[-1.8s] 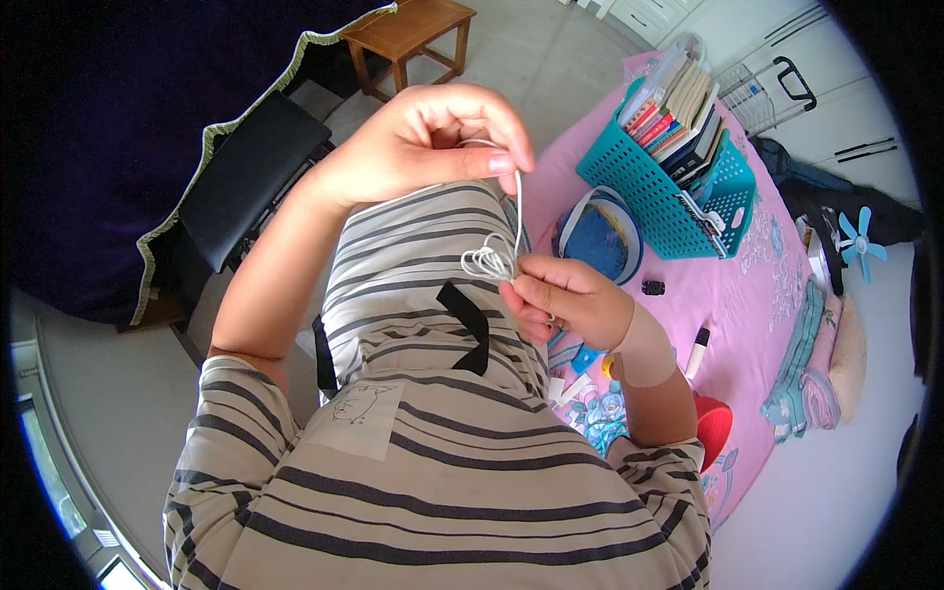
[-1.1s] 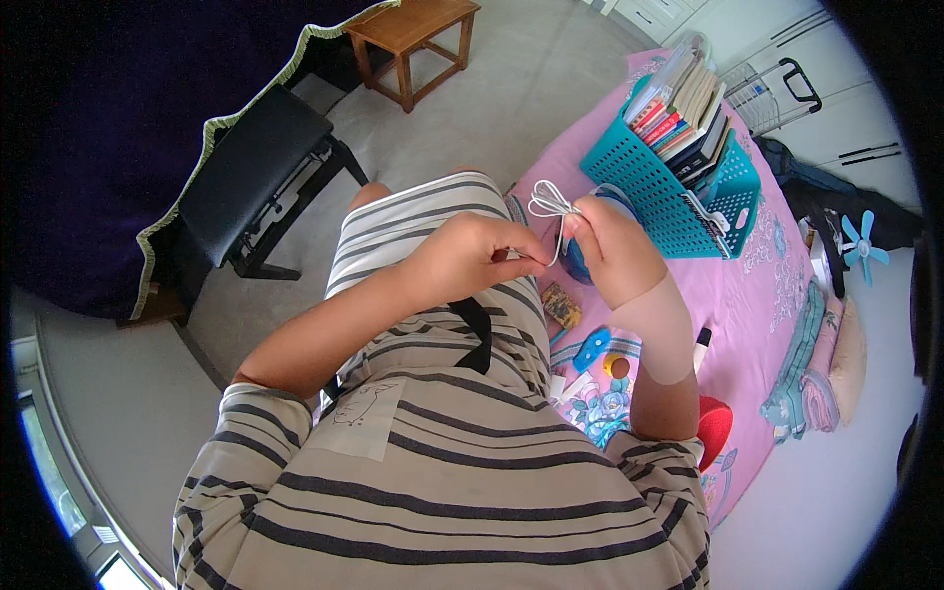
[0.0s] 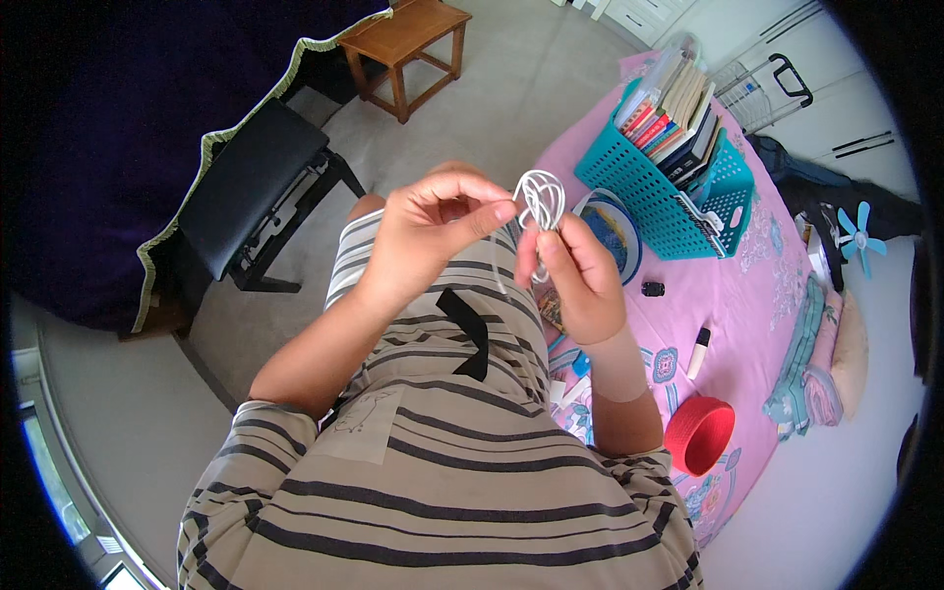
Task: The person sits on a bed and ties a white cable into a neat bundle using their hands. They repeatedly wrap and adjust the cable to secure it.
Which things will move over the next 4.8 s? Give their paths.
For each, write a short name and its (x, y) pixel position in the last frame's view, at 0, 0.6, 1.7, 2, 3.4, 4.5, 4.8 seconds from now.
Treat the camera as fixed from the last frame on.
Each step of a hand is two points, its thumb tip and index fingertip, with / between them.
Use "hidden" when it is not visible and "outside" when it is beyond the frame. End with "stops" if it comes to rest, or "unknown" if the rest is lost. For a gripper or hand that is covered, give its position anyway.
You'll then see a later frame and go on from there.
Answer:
white wired earphones: (541, 209) (533, 209) (567, 192) (572, 189) (543, 201) (574, 200) (576, 205)
left hand: (504, 213)/(507, 197) (522, 217)/(530, 210) (490, 192)/(512, 188) (509, 267)/(510, 244) (509, 239)/(523, 222) (524, 275)/(535, 256) (539, 264)/(552, 245)
right hand: (544, 236)/(522, 245) (535, 219)/(509, 214) (567, 200)/(543, 221) (563, 197)/(537, 206) (544, 220)/(530, 219) (571, 219)/(563, 208) (568, 220)/(569, 210)

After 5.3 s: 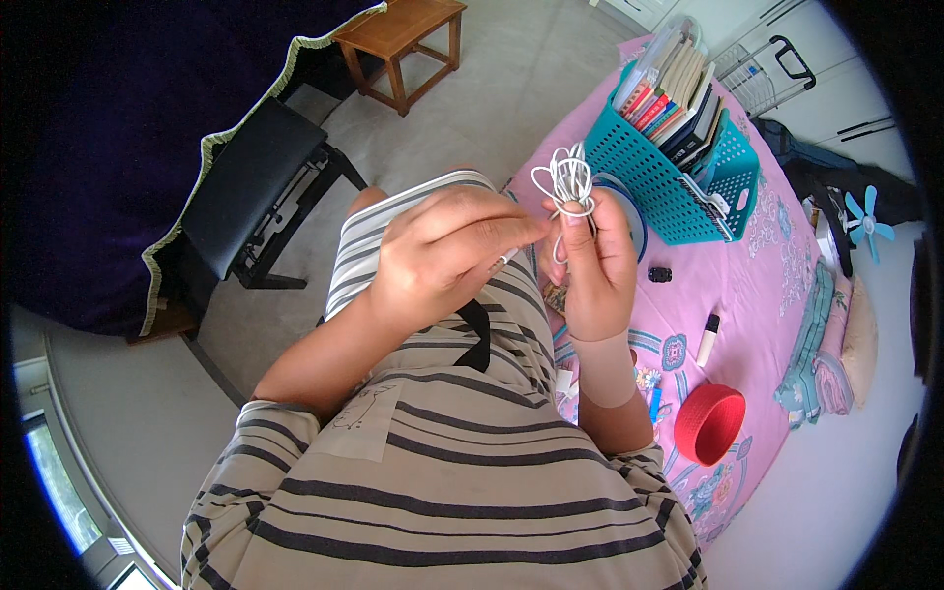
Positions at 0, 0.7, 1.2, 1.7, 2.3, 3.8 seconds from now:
white wired earphones: (571, 189) (583, 192) (590, 199) (592, 202) (607, 209) (534, 212)
left hand: (517, 243)/(533, 227) (538, 261)/(551, 243) (536, 296)/(550, 277) (539, 323)/(562, 302) (543, 279)/(560, 246) (460, 249)/(512, 208)
right hand: (570, 212)/(549, 203) (581, 215)/(569, 194) (593, 219)/(566, 206) (593, 226)/(577, 206) (604, 235)/(611, 213) (536, 245)/(538, 213)

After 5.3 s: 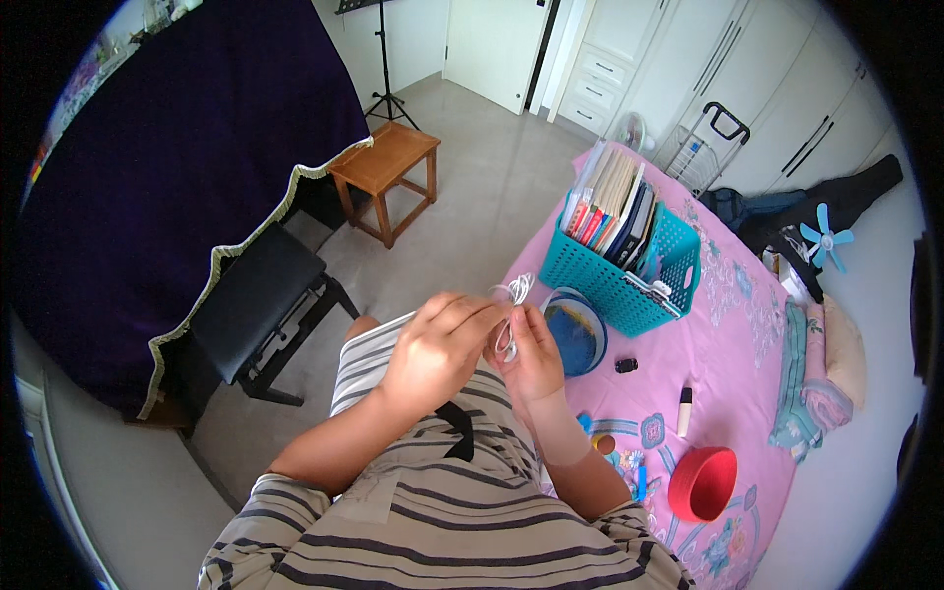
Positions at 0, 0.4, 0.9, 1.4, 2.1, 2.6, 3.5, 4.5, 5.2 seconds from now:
white wired earphones: (515, 304) (551, 295) (524, 312) (494, 327) (488, 327) (492, 328) (566, 332) (707, 291) hidden
left hand: (481, 327)/(502, 306) (483, 382)/(495, 365) (491, 332)/(497, 302) (480, 305)/(490, 307) (477, 302)/(484, 301) (465, 295)/(482, 301) (477, 376)/(484, 367) (491, 373)/(501, 373) (500, 376)/(508, 376)
right hand: (522, 308)/(503, 312) (565, 299)/(537, 295) (542, 308)/(504, 314) (531, 316)/(480, 327) (502, 322)/(486, 323) (540, 308)/(493, 318) (574, 330)/(568, 324) (717, 293)/(708, 283) (648, 304)/(644, 305)

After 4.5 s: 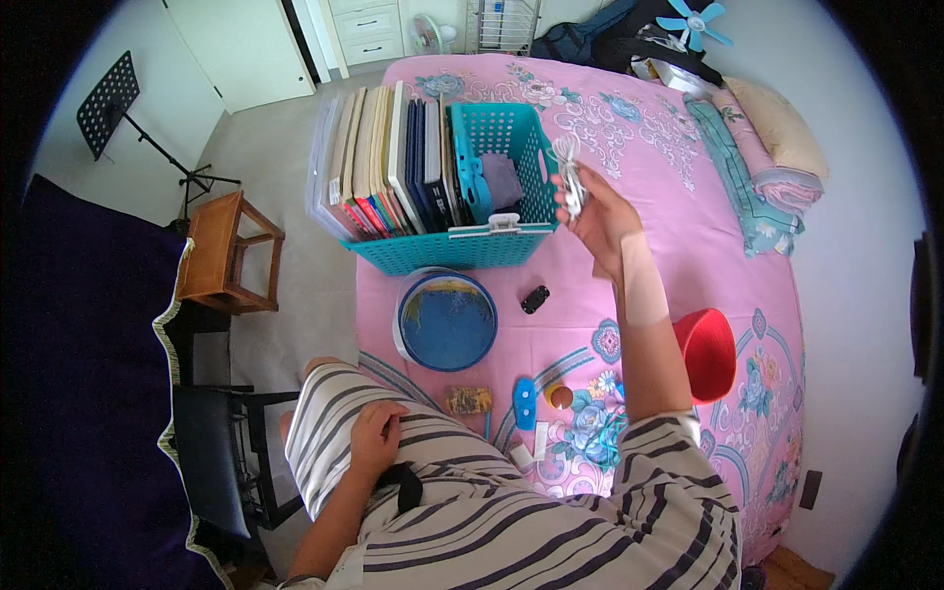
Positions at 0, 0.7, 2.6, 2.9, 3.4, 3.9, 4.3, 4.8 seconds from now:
left hand: (395, 418)/(402, 412) (408, 409)/(413, 406) (411, 406)/(414, 403) (411, 407)/(412, 403) (411, 407)/(413, 402) (407, 404)/(410, 402) (407, 409)/(409, 401) (236, 527)/(239, 521)
right hand: (584, 175)/(566, 166) (520, 216)/(518, 217) (460, 260)/(456, 256) (484, 245)/(466, 241) (507, 402)/(509, 409) (490, 474)/(487, 472) (446, 459)/(448, 447) (182, 491)/(187, 485)

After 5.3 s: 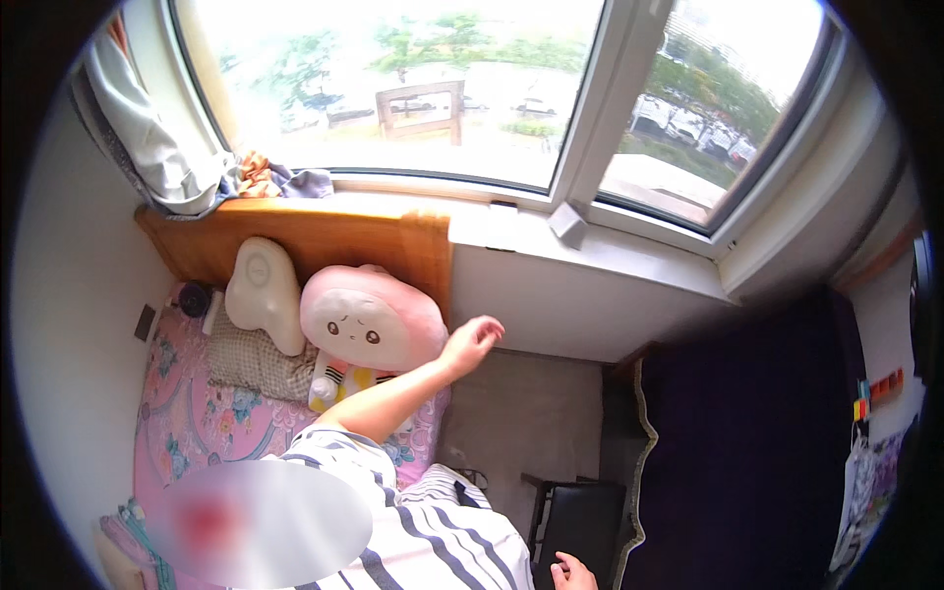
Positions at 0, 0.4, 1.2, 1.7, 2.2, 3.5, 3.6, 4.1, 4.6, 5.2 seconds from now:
white earphones with thick cord: hidden hidden (858, 415) (858, 415) (850, 419) hidden outside outside outside outside
left hand: (497, 335)/(500, 331) (421, 250)/(414, 220) (621, 382)/(642, 362) (649, 421)/(665, 420) (684, 391)/(689, 395) (728, 510)/(730, 514) (719, 550)/(724, 554) outside outside outside
right hand: (557, 564)/(562, 555) (556, 518)/(561, 508) (633, 568)/(636, 561) (824, 475)/(824, 470) (852, 432)/(857, 429) unknown

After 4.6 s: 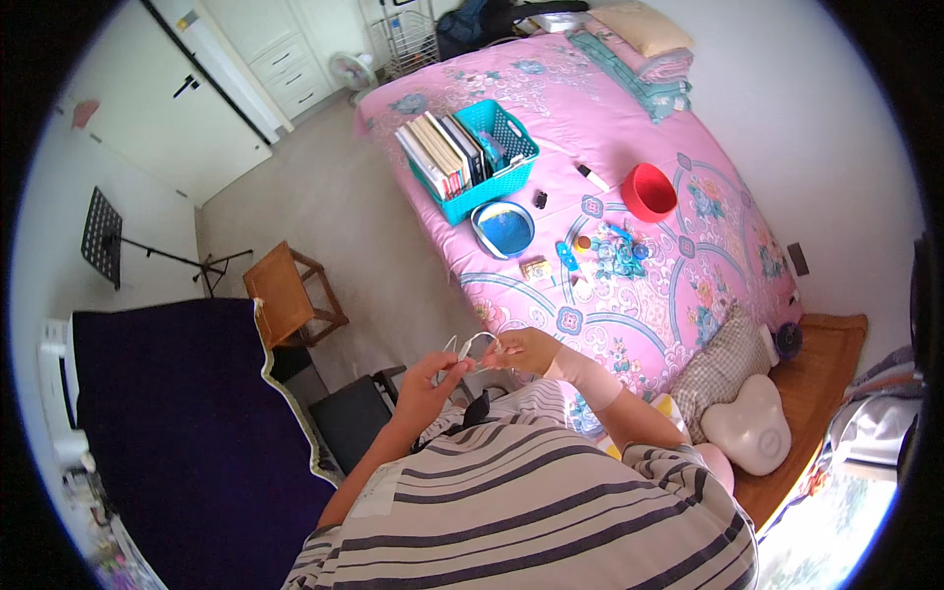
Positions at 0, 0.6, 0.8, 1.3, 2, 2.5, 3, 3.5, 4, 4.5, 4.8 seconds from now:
white earphones with thick cord: (474, 351) (439, 260) (444, 195) (440, 69) (388, 9) (372, 36) (438, 72) (478, 65) (460, 80) (442, 97) (449, 103)
left hand: (462, 369)/(463, 364) (424, 265)/(436, 269) (424, 206)/(436, 213) (416, 78)/(433, 86) (397, 12)/(391, 26) (379, 30)/(373, 42) (450, 60)/(445, 66) (494, 64)/(485, 67) (474, 81)/(464, 84) (452, 102)/(443, 105) (458, 104)/(452, 108)
right hand: (490, 361)/(488, 361) (495, 244)/(481, 260) (484, 193)/(468, 208) (460, 79)/(440, 88) (372, 65)/(383, 65) (315, 102)/(330, 102) (414, 183)/(418, 202) (411, 178)/(410, 186) (401, 180)/(412, 189) (428, 107)/(438, 115) (438, 111)/(443, 115)

